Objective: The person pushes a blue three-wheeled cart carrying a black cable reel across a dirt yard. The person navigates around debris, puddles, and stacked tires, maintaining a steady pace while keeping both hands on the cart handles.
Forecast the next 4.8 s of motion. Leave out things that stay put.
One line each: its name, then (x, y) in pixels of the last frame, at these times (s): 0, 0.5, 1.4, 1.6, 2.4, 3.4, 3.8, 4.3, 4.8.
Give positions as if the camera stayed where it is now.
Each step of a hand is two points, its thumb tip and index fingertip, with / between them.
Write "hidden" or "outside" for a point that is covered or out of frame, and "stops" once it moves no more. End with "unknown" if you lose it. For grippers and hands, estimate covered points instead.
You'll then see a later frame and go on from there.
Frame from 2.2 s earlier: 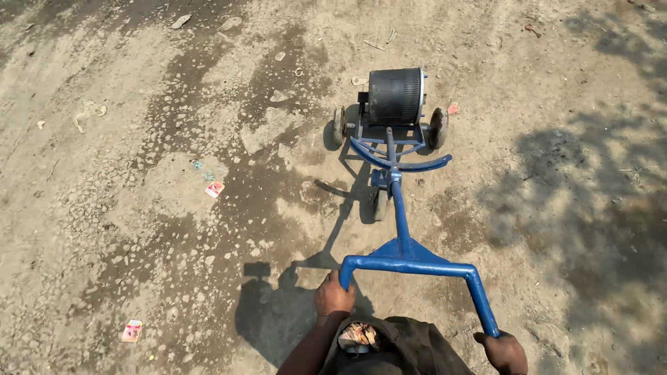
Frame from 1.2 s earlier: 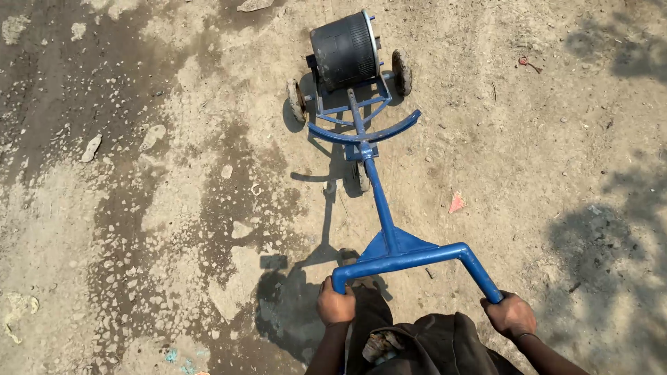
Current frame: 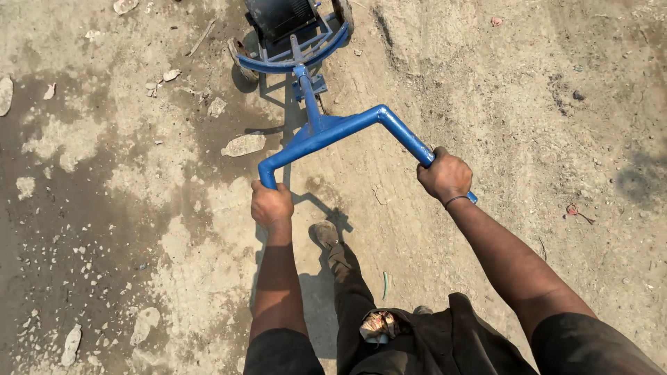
blue three-wheeled cart with black reel: (303, 79) (298, 91) (288, 73) (288, 74) (283, 77) (276, 76) (280, 70) (271, 66) (271, 57)
left hand: (280, 181)/(264, 184) (271, 183)/(252, 183) (282, 197)/(269, 196) (291, 204)/(280, 204) (289, 206)/(277, 209) (267, 193)/(253, 192) (258, 183)/(244, 183) (259, 190)/(251, 190) (261, 182)/(252, 184)
right hand: (424, 166)/(437, 159) (417, 170)/(425, 164) (415, 174)/(421, 168) (417, 174)/(420, 171) (417, 185)/(426, 179) (394, 183)/(408, 176) (392, 177)/(405, 166) (398, 175)/(405, 166) (393, 166)/(399, 162)

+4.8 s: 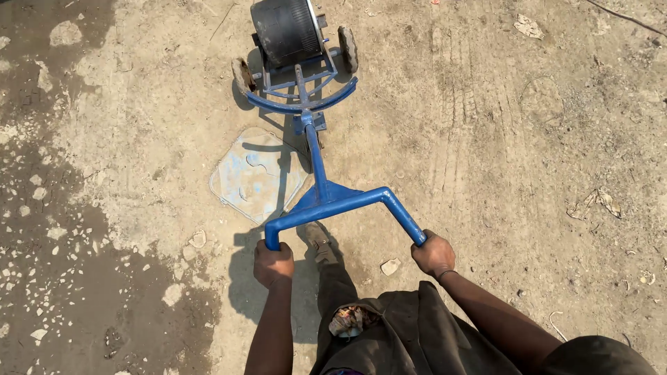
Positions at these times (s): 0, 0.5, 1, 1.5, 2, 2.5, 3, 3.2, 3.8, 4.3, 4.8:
blue three-wheeled cart with black reel: (308, 125) (322, 143) (326, 160) (326, 124) (330, 114) (312, 119) (322, 142) (327, 147) (333, 184) (317, 121) (312, 122)
left hand: (280, 245)/(270, 245) (287, 247)/(272, 245) (309, 263)/(293, 258) (298, 244)/(286, 241) (300, 239)/(291, 237) (286, 236)/(273, 234) (290, 263)/(280, 258) (290, 271)/(279, 266) (288, 282)/(272, 282) (288, 247)/(279, 249) (276, 227)/(265, 225)
right hand: (415, 246)/(421, 241) (433, 255)/(438, 244) (451, 254)/(456, 244) (440, 241)/(446, 231) (449, 241)/(455, 235) (426, 233)/(432, 224) (429, 269)/(432, 260) (439, 280)/(444, 272) (454, 288)/(455, 273) (431, 270)/(436, 262) (419, 237)/(425, 230)

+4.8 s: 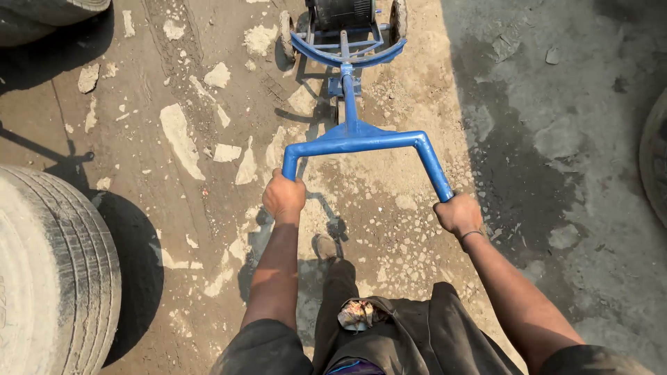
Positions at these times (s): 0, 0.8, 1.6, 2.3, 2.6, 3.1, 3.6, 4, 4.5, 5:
blue three-wheeled cart with black reel: (347, 77) (340, 62) (334, 54) (334, 35) (342, 44) (349, 56) (345, 62) (341, 47) (334, 39) (331, 26)
left hand: (296, 184)/(284, 181) (307, 175)/(293, 172) (305, 161)/(293, 160) (302, 155)/(292, 157) (304, 153)/(293, 153) (318, 181)/(303, 177) (307, 177)/(295, 178) (305, 170)/(292, 169) (300, 167)/(288, 165) (290, 158)/(275, 156)
right hand: (439, 210)/(445, 203) (455, 197)/(458, 193) (441, 179)/(444, 172) (438, 164)/(440, 154) (458, 166)/(458, 157) (455, 204)/(458, 197) (446, 199)/(447, 192) (450, 192)/(454, 184) (446, 182)/(450, 180) (427, 181)/(435, 179)

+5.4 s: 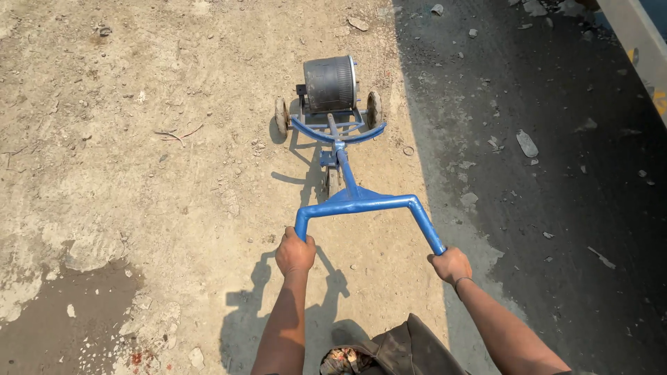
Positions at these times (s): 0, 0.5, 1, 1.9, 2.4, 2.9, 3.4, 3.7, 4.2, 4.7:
blue three-wheeled cart with black reel: (341, 152) (340, 196) (375, 277) (332, 265) (332, 218) (312, 164) (308, 161) (314, 159) (317, 139) (302, 131)
left hand: (308, 237)/(294, 235) (312, 283)/(299, 279) outside outside (289, 314)/(279, 314) (282, 250)/(271, 251) (271, 242)/(260, 243) (283, 230)/(272, 230) (281, 225)/(271, 225) (281, 230)/(273, 231)
right hand: (429, 256)/(438, 257) (449, 304)/(451, 294) outside outside (418, 340)/(429, 338) (403, 266)/(409, 265) (394, 266)/(403, 269) (397, 249)/(407, 251) (394, 245)/(403, 248) (392, 237)/(399, 234)

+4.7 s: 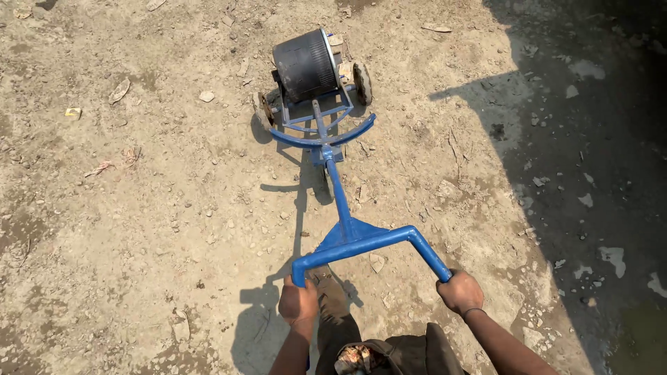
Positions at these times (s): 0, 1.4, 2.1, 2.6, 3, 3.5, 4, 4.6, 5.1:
blue three-wheeled cart with black reel: (328, 157) (369, 136) (356, 138) (373, 105) (369, 100) (369, 132) (372, 125) (372, 109) (375, 122)
left hand: (309, 276)/(300, 278) (322, 241)/(307, 237) (345, 253)/(326, 249) (340, 196)/(326, 198) (348, 194)/(335, 193) (338, 234)/(327, 232) (356, 230)/(342, 229) (348, 215)/(337, 214) (345, 217)/(332, 217)
right hand: (443, 281)/(449, 275) (462, 273)/(474, 268) (484, 244)/(489, 240) (467, 211)/(471, 211) (476, 208)/(481, 208) (477, 259)/(486, 260) (493, 254)/(505, 259) (480, 247)/(491, 251) (474, 241)/(480, 240)

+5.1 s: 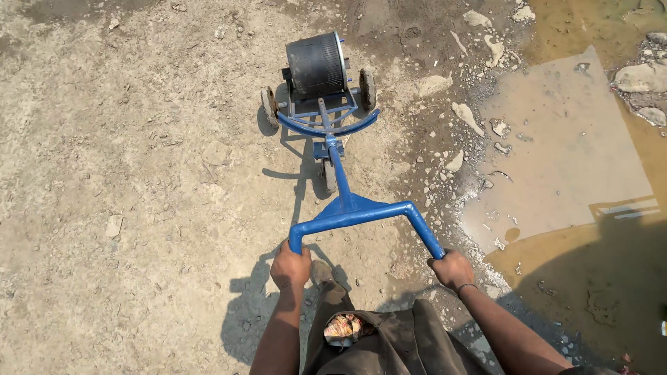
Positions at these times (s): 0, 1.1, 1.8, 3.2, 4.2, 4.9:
blue three-wheeled cart with black reel: (331, 146) (344, 138) (331, 131) (347, 122) stops
left hand: (304, 248)/(291, 248) (304, 234)/(294, 237) (302, 241)/(293, 243) (329, 228)/(321, 228) (332, 235)/(325, 235) (320, 229)/(312, 230)
right hand: (429, 264)/(436, 260) (427, 251)/(435, 252) (425, 251)/(434, 250) (449, 234)/(456, 231) (453, 238)/(459, 238) (439, 234)/(448, 238)

